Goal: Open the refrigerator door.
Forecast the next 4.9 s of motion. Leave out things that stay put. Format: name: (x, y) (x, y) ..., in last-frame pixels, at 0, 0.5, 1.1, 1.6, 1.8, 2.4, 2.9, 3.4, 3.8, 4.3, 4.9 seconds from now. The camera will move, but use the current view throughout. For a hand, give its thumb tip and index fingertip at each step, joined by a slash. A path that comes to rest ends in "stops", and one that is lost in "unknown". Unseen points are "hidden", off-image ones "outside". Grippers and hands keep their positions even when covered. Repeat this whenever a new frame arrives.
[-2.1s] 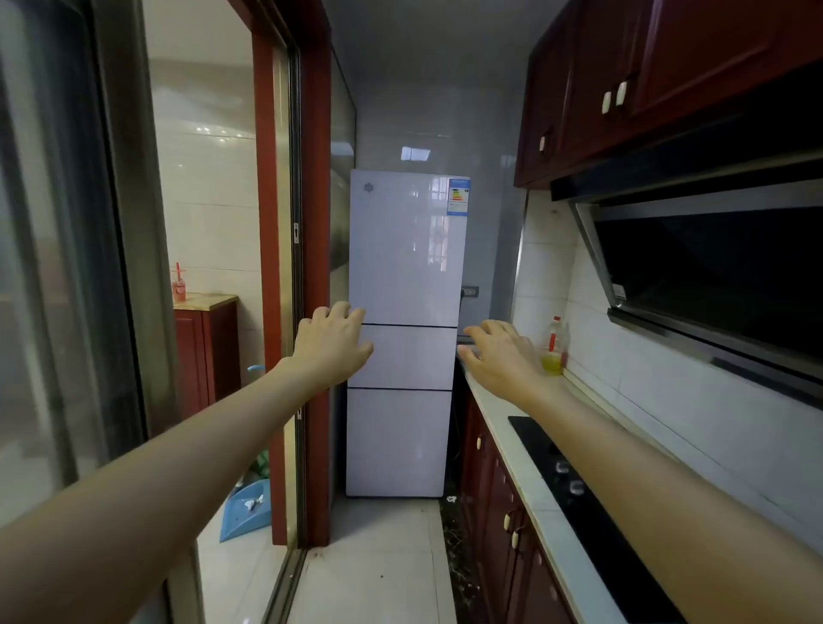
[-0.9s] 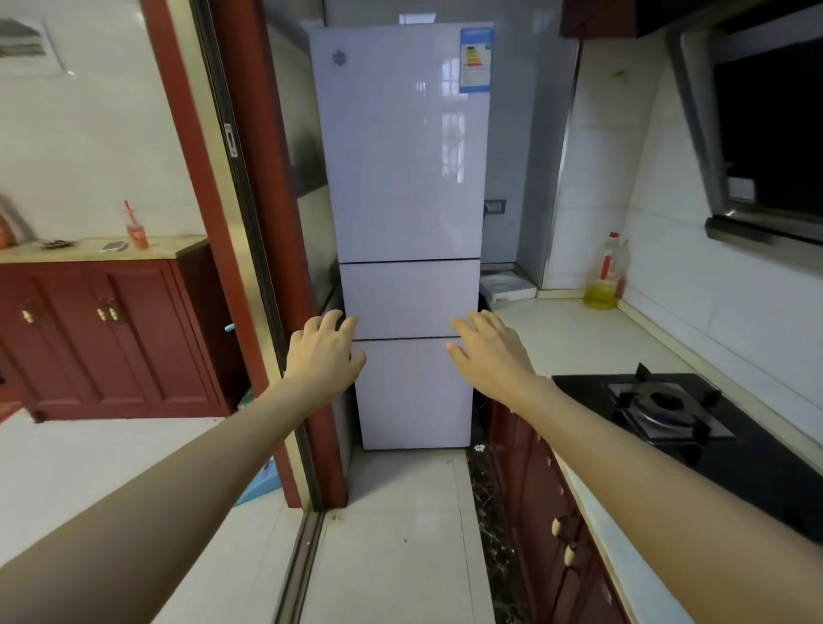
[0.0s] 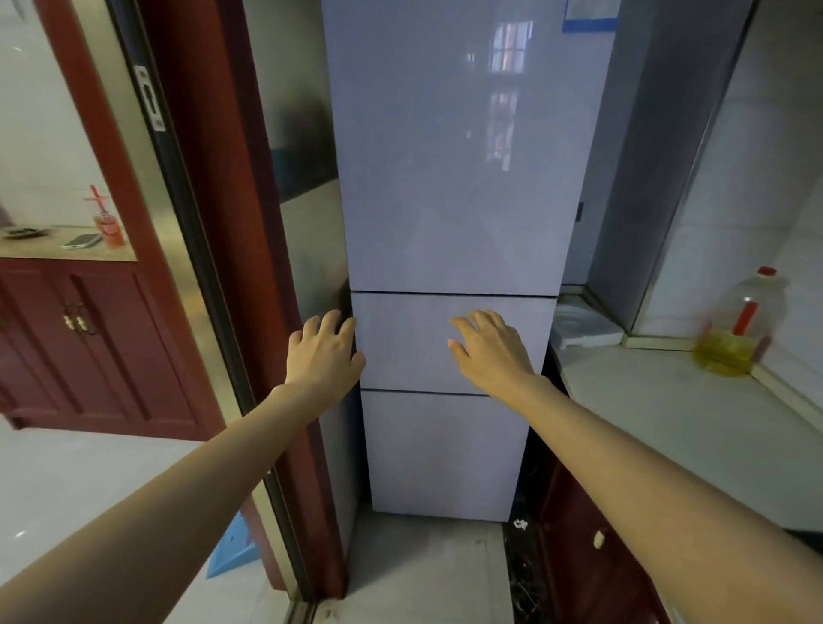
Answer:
upper refrigerator door: (463, 139) (463, 139) (463, 139) (412, 144) (401, 153) (430, 163) (488, 192) (486, 236) (602, 187) (712, 176) (708, 161)
left hand: (359, 348)/(352, 317) (371, 274)/(359, 255) (339, 241)/(324, 219) (337, 241)/(325, 220) (336, 252)/(326, 230) (321, 287)/(304, 260) (344, 324)/(326, 292) (391, 358)/(385, 314) (482, 345)/(484, 298) (612, 333)/(615, 291) (699, 321)/(706, 283)
right hand: (454, 336)/(457, 315) (423, 272)/(422, 259) (347, 236)/(334, 218) (352, 238)/(348, 224) (341, 238)/(343, 223) (348, 264)/(352, 260) (403, 303)/(394, 282) (503, 342)/(487, 305) (597, 373)/(589, 314) (725, 376)/(748, 314) (797, 358)/outside

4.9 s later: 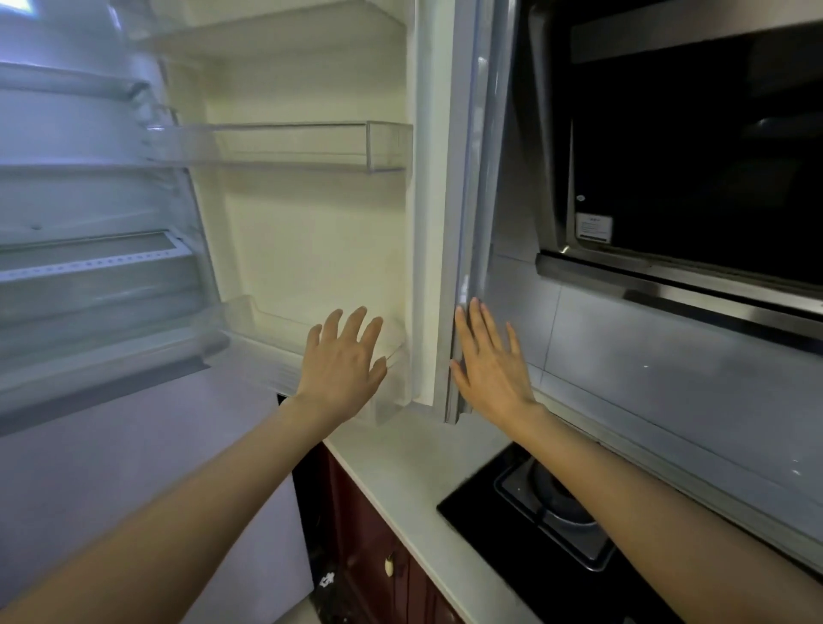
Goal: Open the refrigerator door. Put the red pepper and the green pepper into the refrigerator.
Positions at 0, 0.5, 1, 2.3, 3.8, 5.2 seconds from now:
left hand: (381, 355)/(375, 315) (394, 343)/(387, 309) (390, 347)/(383, 314) (409, 412)/(410, 367) unknown
right hand: (452, 358)/(464, 306) (465, 351)/(471, 300) (465, 347)/(472, 300) (536, 422)/(555, 390) unknown

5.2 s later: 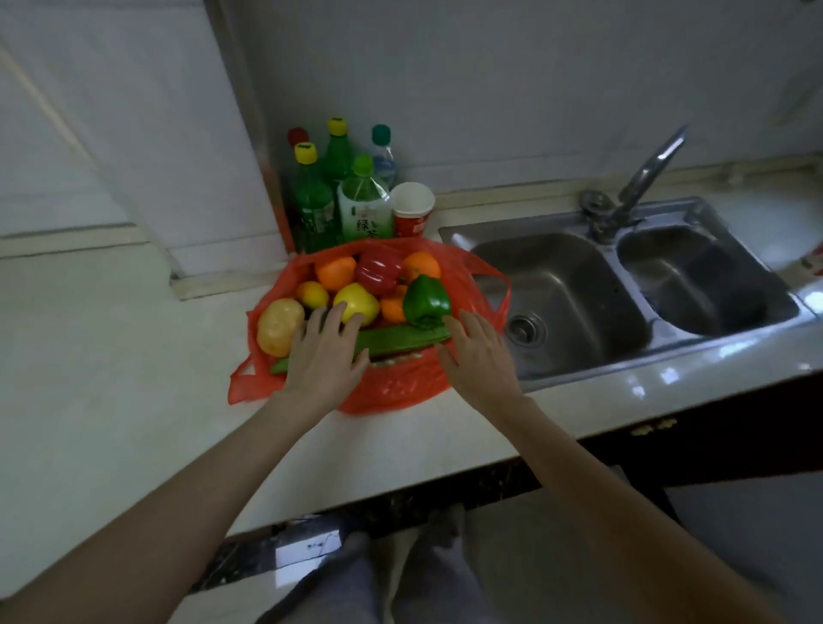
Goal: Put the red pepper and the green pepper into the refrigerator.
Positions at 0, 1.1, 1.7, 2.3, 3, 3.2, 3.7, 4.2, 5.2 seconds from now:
red bell pepper: (378, 270) (378, 270) (387, 268) (268, 285) outside hidden hidden hidden hidden
green bell pepper: (427, 301) (452, 284) (475, 305) (378, 279) outside outside hidden hidden hidden
left hand: (363, 352)/(353, 318) (393, 302)/(378, 265) (398, 289)/(392, 250) (297, 300)/(254, 257) unknown
right hand: (439, 343)/(447, 317) (446, 306)/(452, 263) (462, 322)/(479, 280) (379, 309)/(374, 255) outside unknown

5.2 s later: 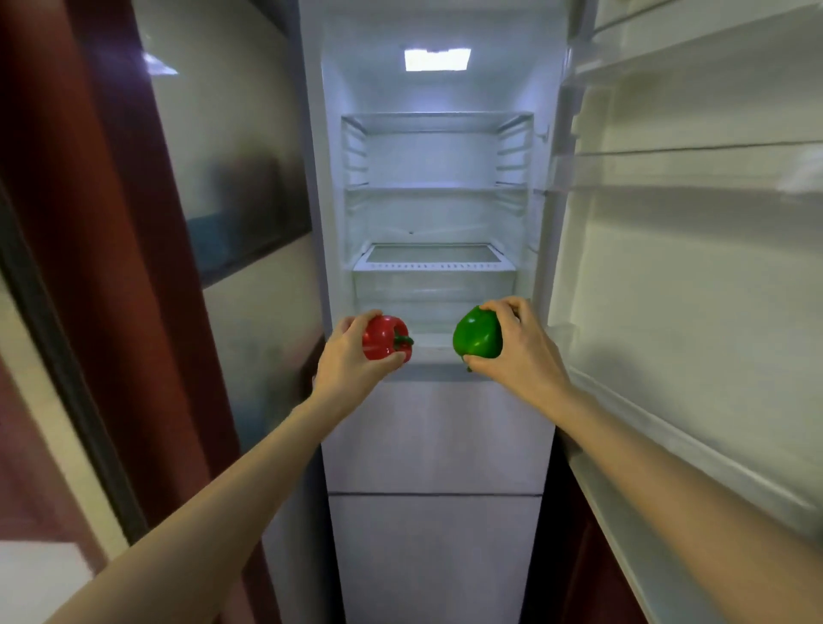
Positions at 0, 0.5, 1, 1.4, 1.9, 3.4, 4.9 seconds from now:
red bell pepper: (385, 340) (380, 269) (397, 244) (392, 236) (391, 241) (380, 236) (380, 236)
green bell pepper: (478, 335) (433, 256) (428, 233) (432, 228) (431, 232) (411, 238) (397, 236)
left hand: (407, 351)/(380, 308) (396, 272)/(376, 244) (404, 238)/(389, 222) (400, 228)/(384, 217) (392, 226)/(379, 222) (394, 242)/(385, 227) (419, 310)/(415, 287)
right hand: (462, 357)/(481, 306) (423, 272)/(437, 239) (422, 246)/(435, 220) (426, 236)/(437, 215) (425, 239)/(435, 219) (400, 241)/(411, 219) (486, 313)/(498, 301)

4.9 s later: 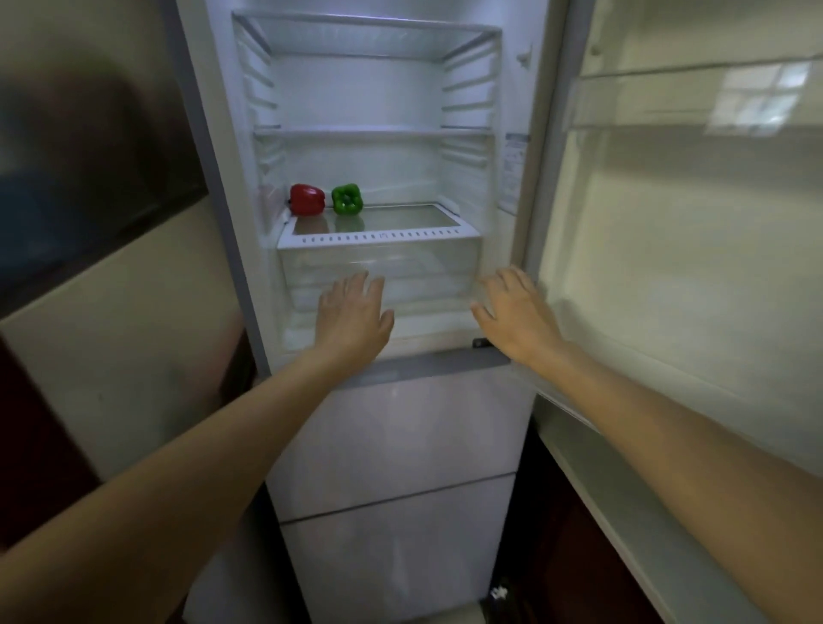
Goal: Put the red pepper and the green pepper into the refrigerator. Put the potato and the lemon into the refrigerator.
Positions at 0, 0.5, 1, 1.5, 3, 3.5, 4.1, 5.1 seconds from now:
left hand: (389, 304)/(378, 272) (497, 341)/(492, 302) outside/(791, 543) unknown
right hand: (477, 302)/(487, 283) (625, 361)/(645, 326) outside unknown

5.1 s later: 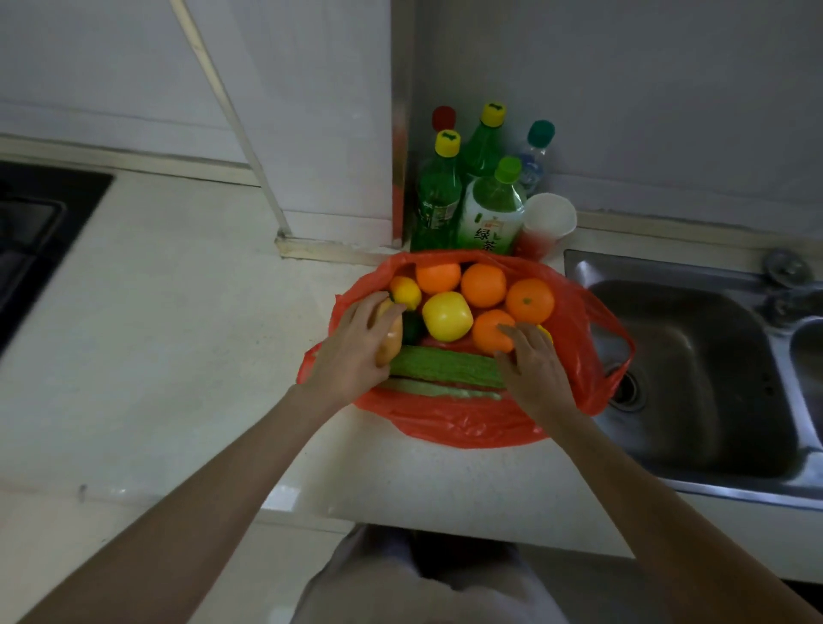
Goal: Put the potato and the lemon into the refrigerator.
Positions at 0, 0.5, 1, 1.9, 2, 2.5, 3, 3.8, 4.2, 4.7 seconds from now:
potato: (383, 331) (429, 353) (389, 351) outside hidden hidden hidden hidden hidden hidden
yellow lemon: (540, 338) (531, 345) (500, 316) outside outside hidden hidden hidden hidden hidden
left hand: (381, 371)/(401, 306) (437, 387)/(442, 320) (412, 385)/(390, 313) unknown
right hand: (499, 353)/(503, 328) (523, 356)/(531, 326) (496, 336)/(498, 295) outside outside unknown

